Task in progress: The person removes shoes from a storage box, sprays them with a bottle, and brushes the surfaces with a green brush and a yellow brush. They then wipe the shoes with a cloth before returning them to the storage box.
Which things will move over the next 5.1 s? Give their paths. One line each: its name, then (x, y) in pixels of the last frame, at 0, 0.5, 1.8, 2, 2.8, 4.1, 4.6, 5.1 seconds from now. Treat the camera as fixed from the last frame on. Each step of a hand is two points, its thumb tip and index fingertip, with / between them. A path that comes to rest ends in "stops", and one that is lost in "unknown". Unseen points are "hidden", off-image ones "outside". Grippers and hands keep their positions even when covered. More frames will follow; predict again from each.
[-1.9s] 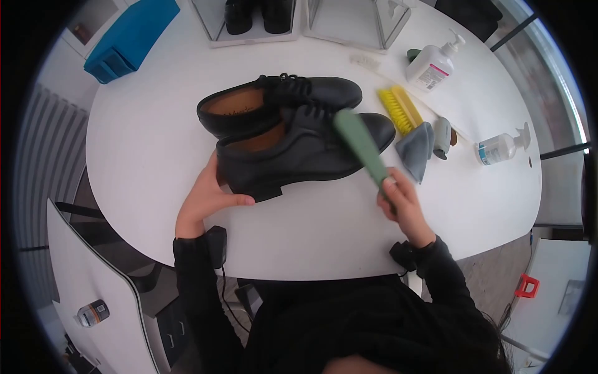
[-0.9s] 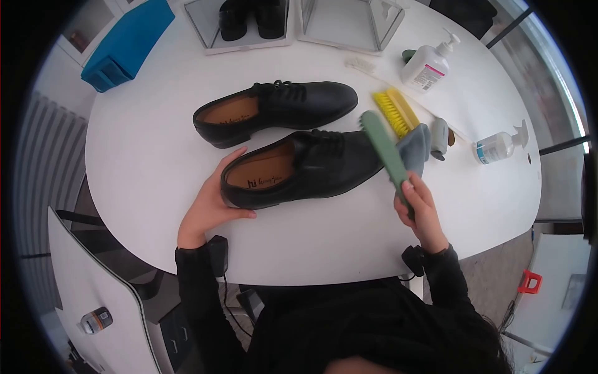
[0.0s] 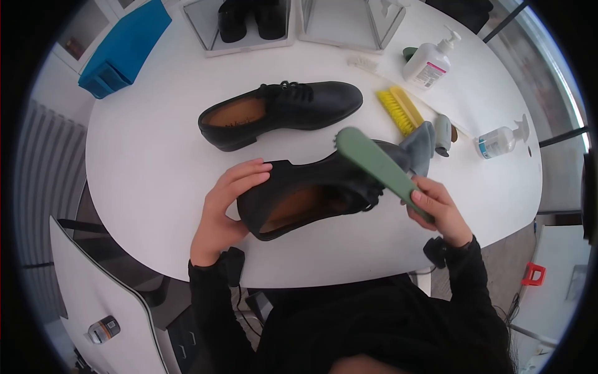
black leather lace-up shoe: (316, 189) (305, 200) (318, 169) stops
black leather lace-up shoe: (280, 109) (280, 109) (280, 109) (281, 109) (273, 101) (272, 109) (269, 106) (267, 101)
green long-handled brush: (383, 170) (308, 175) (423, 124) (402, 107) (357, 92) (364, 91) (371, 82) (375, 78)
left hand: (267, 212)/(271, 175) (267, 217)/(209, 151) (206, 164)/(183, 122) (232, 149)/(216, 106) (221, 116)/(213, 103) (221, 128)/(213, 114) (217, 124)/(211, 114) (209, 117)/(210, 115)
right hand: (413, 190)/(408, 205) (363, 169)/(328, 154) (445, 148)/(434, 134) (419, 134)/(412, 110) (384, 101)/(371, 83) (391, 105)/(382, 91) (395, 99)/(389, 89) (397, 98)/(389, 90)

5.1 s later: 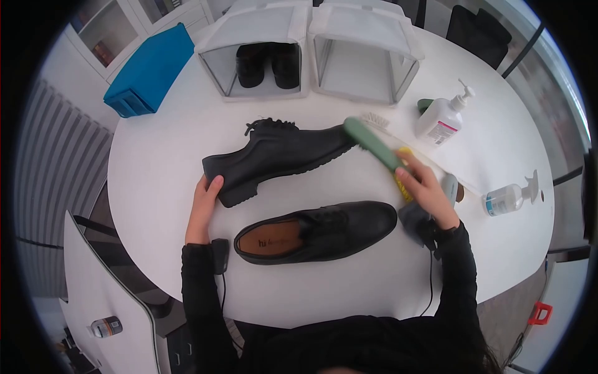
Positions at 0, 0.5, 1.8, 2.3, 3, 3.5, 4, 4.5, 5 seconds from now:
black leather lace-up shoe: (277, 157) (276, 156) (270, 161) (267, 163) (267, 157) (268, 161) (268, 157) (269, 161) (276, 173)
green long-handled brush: (378, 148) (363, 154) (324, 150) (308, 151) (279, 177) (260, 162) (229, 181) (228, 194) (284, 133)
left hand: (220, 174)/(223, 167) (219, 173)/(222, 167) (224, 178)/(226, 167) (223, 180)/(226, 167) (223, 181)/(225, 167) (233, 201)/(222, 163) (235, 205)/(221, 164) (236, 206)/(227, 171) (237, 211)/(227, 173)
right hand: (396, 171)/(392, 159) (386, 179)/(382, 163) (349, 165)/(349, 176) (331, 165)/(344, 186) (301, 179)/(324, 193) (281, 167)/(307, 186) (248, 185)/(281, 198) (246, 195)/(278, 205) (309, 133)/(320, 163)

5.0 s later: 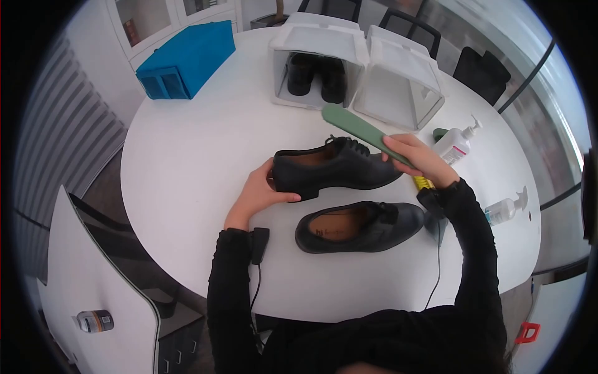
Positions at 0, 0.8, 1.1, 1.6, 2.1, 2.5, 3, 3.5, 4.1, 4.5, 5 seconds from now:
black leather lace-up shoe: (335, 167) (343, 181) (346, 177) (343, 178) (347, 177) (345, 177) (344, 176) (348, 176) (342, 177) (339, 177) (339, 184)
green long-handled brush: (363, 131) (410, 177) (414, 173) (408, 181) (407, 172) (402, 176) (414, 179) (423, 181) (385, 163) (367, 160) (323, 153)
left hand: (298, 196)/(287, 161) (298, 205)/(300, 163) (301, 197)/(303, 157) (302, 192)/(301, 155) (302, 190)/(301, 156) (301, 190)/(300, 155) (300, 188)/(299, 154) (302, 185)/(298, 154) (300, 190)/(297, 155) (299, 189)/(297, 154) (298, 192)/(280, 146)
right hand: (386, 134)/(386, 159) (425, 185)/(417, 183) (428, 192)/(421, 176) (426, 196)/(418, 181) (425, 185)/(416, 171) (422, 186)/(413, 170) (431, 195)/(424, 179) (436, 203)/(431, 186) (408, 175)/(396, 164) (394, 164)/(381, 159) (346, 152)/(333, 149)

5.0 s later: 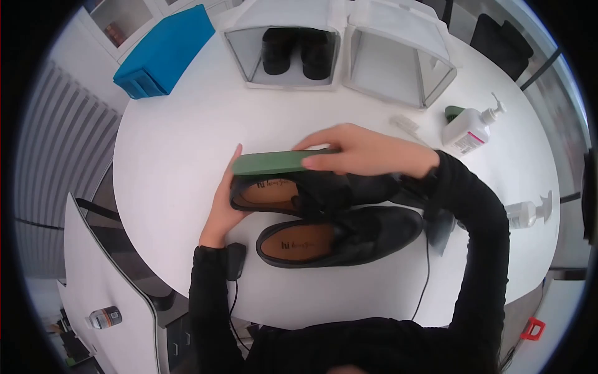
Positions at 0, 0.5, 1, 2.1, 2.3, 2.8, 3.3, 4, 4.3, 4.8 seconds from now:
black leather lace-up shoe: (315, 190) (319, 183) (321, 177) (318, 174) stops
green long-handled brush: (282, 162) (368, 170) (473, 186) (458, 189) (456, 189) (458, 192) stops
gray-blue cloth: (439, 232) (439, 232) (439, 232) (439, 232) (439, 232) (439, 232) (449, 217) (426, 204) (392, 213) (411, 208)
left hand: (268, 201)/(243, 148) (269, 203)/(259, 154) (262, 213)/(256, 167) (261, 207)/(254, 174) (262, 207)/(255, 173) (263, 206)/(258, 173) (243, 231)/(232, 180) (290, 263)/(288, 215) stops
right hand: (305, 163)/(297, 153) (401, 180)/(388, 170) (481, 210)/(479, 198) (463, 221)/(466, 204) (461, 224)/(463, 205) (458, 228)/(462, 210) (454, 232)/(451, 220) (419, 217)/(422, 203) (385, 229)/(374, 206) (388, 234)/(387, 211)

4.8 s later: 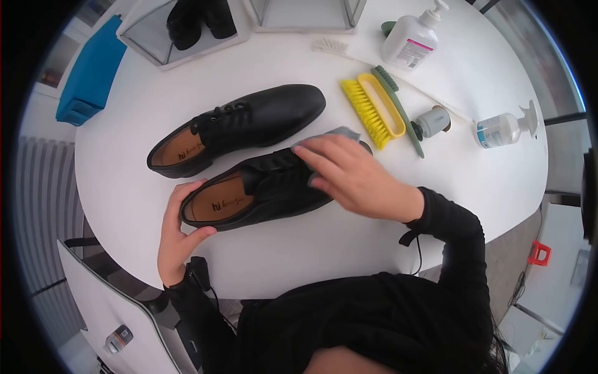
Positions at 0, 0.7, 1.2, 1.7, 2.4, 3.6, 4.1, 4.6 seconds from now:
black leather lace-up shoe: (276, 187) (277, 187) (275, 235) (278, 226) (282, 187) (291, 200) stops
gray-blue cloth: (338, 137) (363, 142) (268, 220) (291, 200) (292, 211) (371, 160) (266, 98) (253, 98)
left hand: (220, 233)/(201, 185) (223, 244)/(200, 191) (222, 259)/(204, 216) (227, 259)/(214, 222) (236, 259)/(205, 205) (230, 251)/(219, 199) (172, 185)/(137, 139) (188, 186)/(166, 147)
right hand: (318, 176)/(304, 148) (362, 153)/(358, 134) (289, 232)/(258, 216) (314, 211)/(283, 205) (310, 245)/(289, 239) (375, 170)/(366, 162) (269, 94)/(260, 87) (252, 99)/(244, 96)

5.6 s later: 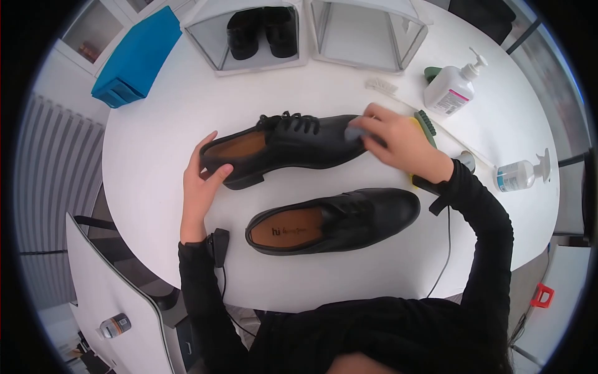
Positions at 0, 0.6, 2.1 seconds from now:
black leather lace-up shoe: (283, 147) (293, 141) (337, 168)
gray-blue cloth: (355, 132) hidden (447, 217)
left hand: (231, 166)/(216, 135) (231, 172)/(224, 147) (301, 212)/(283, 201)
right hand: (368, 142)/(355, 129) (299, 181)/(304, 182) (464, 225)/(460, 206)

